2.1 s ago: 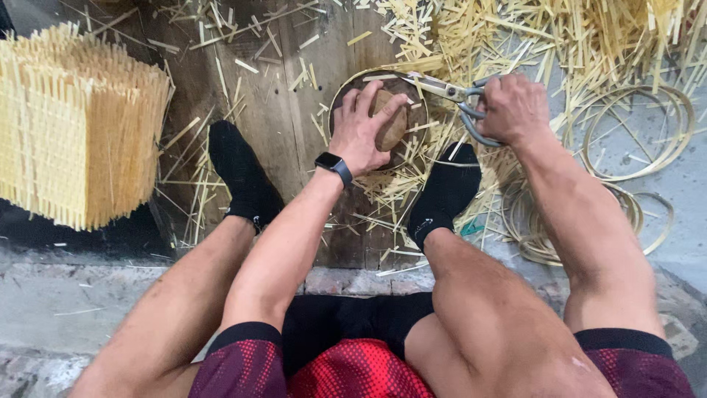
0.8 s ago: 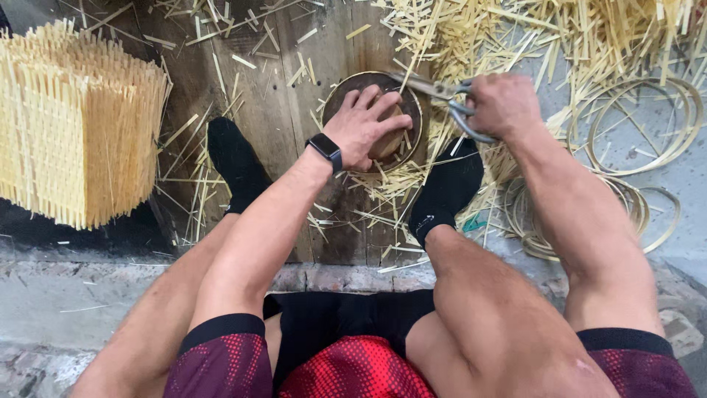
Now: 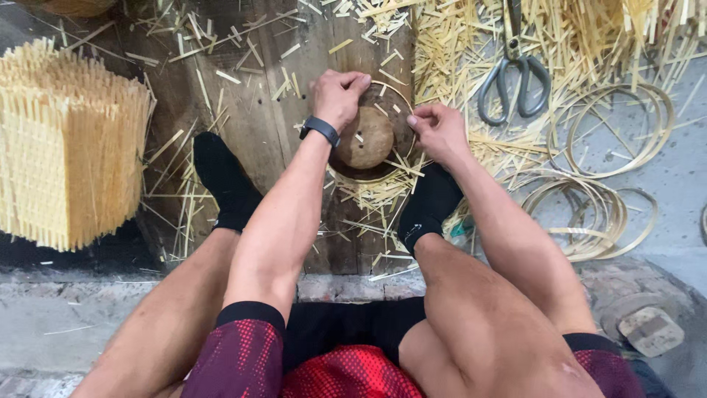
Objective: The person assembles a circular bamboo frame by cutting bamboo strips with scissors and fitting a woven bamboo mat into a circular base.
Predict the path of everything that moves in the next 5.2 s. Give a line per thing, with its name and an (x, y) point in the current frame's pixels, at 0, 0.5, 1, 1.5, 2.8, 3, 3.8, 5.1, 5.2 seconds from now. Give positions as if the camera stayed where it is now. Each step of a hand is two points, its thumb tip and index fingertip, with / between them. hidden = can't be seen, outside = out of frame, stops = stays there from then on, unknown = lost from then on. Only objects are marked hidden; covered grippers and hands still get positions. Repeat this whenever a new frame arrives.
round dark wooden mold: (368, 133) (368, 130) (366, 128) (364, 116) (391, 128) (418, 128) (372, 118) stops
round woven bamboo tray: (370, 130) (370, 129) (367, 128) (364, 118) (336, 114) (295, 109) (354, 108) hidden hidden
left hand: (368, 79)/(361, 78) (356, 72)/(348, 69) (325, 125)/(322, 121) (343, 152)/(343, 145) (298, 111)/(302, 94) (229, 91)/(253, 83) (394, 121)/(380, 92) unknown
right hand: (410, 118)/(414, 118) (412, 120)/(417, 120) (410, 137)/(414, 138) (398, 143)/(400, 153) (408, 142)/(403, 122) (439, 135)/(418, 130) (436, 143)/(432, 141) (429, 143)/(429, 142) (430, 143)/(430, 142)

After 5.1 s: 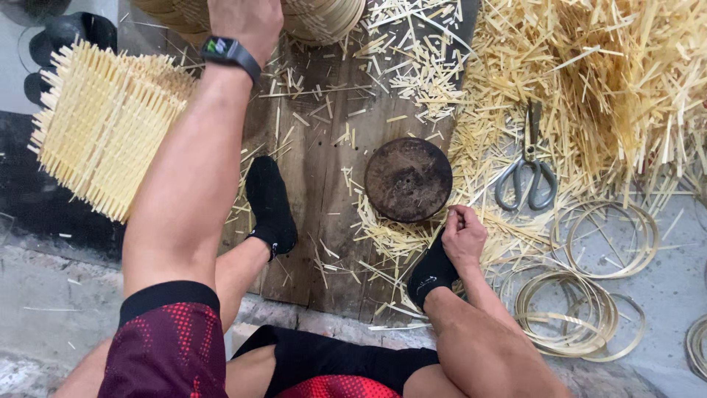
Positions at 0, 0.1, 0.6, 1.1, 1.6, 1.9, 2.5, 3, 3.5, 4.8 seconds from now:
square woven bamboo mat: hidden hidden hidden (221, 99) (406, 199) (404, 196) (420, 173) (415, 176) (416, 173) (423, 181)
square woven bamboo mat: hidden hidden (105, 113) (231, 87) (411, 178) (409, 169) (131, 144) (172, 180) stops
right hand: (452, 210)/(452, 209) (453, 210)/(453, 209) (452, 210)/(451, 210) (453, 210)/(453, 209) (475, 214)/(464, 213) (458, 207)/(458, 211) (454, 193)/(456, 191) (450, 196)/(455, 194) (452, 189)/(461, 186) (553, 279)/(601, 269)

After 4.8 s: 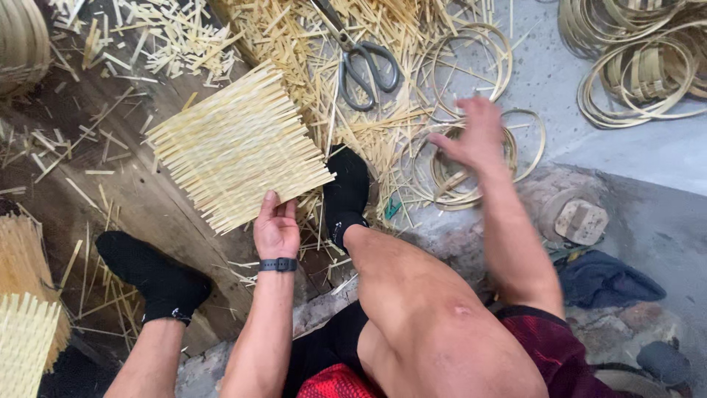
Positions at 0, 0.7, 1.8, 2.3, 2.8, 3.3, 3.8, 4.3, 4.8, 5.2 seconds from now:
bunch of bamboo hoops: (473, 164) (492, 122) (501, 89) stops
single bamboo hoop: hidden hidden (483, 110) (449, 126) (343, 216) (303, 264) (246, 196) (233, 172) (254, 199) (231, 158)
left hand: (270, 197)/(269, 191) (253, 190)/(252, 189) (302, 212)/(300, 218) (346, 195)/(342, 178) (277, 176)/(296, 158) (175, 174)/(254, 216) (143, 163)/(188, 156) (139, 157)/(158, 186) (191, 161)/(196, 190) (134, 163)/(175, 168)
right hand: (430, 138)/(458, 101) (524, 124)/(533, 129) (503, 129)/(527, 125) (486, 132)/(492, 128) (316, 211)/(319, 178) (258, 235)/(243, 240) (223, 128)/(237, 108) (260, 85)/(295, 122) (252, 120)/(293, 129) (271, 80)/(288, 114)

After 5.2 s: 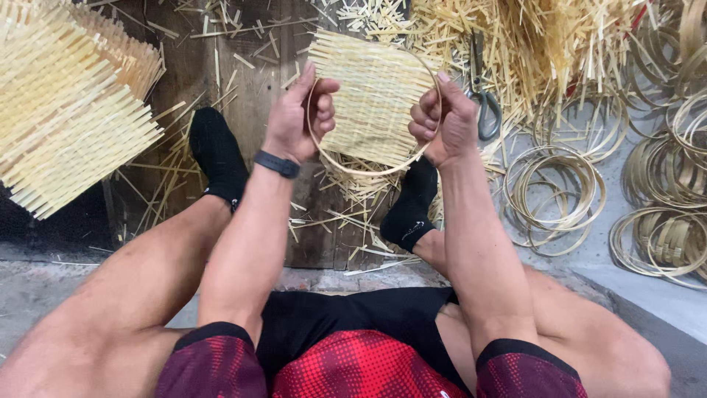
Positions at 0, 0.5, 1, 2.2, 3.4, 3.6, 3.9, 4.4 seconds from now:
square woven bamboo mat: (373, 97) (373, 97) (373, 97) (373, 97) (378, 75) (367, 87) (366, 98) (383, 91)
single bamboo hoop: (374, 108) (366, 95) (357, 105) (362, 107) (370, 106) (364, 108) (363, 114) (375, 91)
left hand: (305, 66)/(329, 89) (306, 79)/(306, 81) (312, 95)/(308, 92) (316, 102)/(311, 98) (365, 59)/(368, 56) (363, 59)/(364, 61) (362, 57)/(354, 73) (370, 93)/(366, 71)
right hand: (446, 73)/(437, 104) (418, 98)/(420, 90) (403, 108)/(408, 105) (403, 105)/(406, 106) (345, 142)/(343, 104) (371, 64)/(375, 51) (377, 64)/(374, 78) (545, 103)/(550, 112)

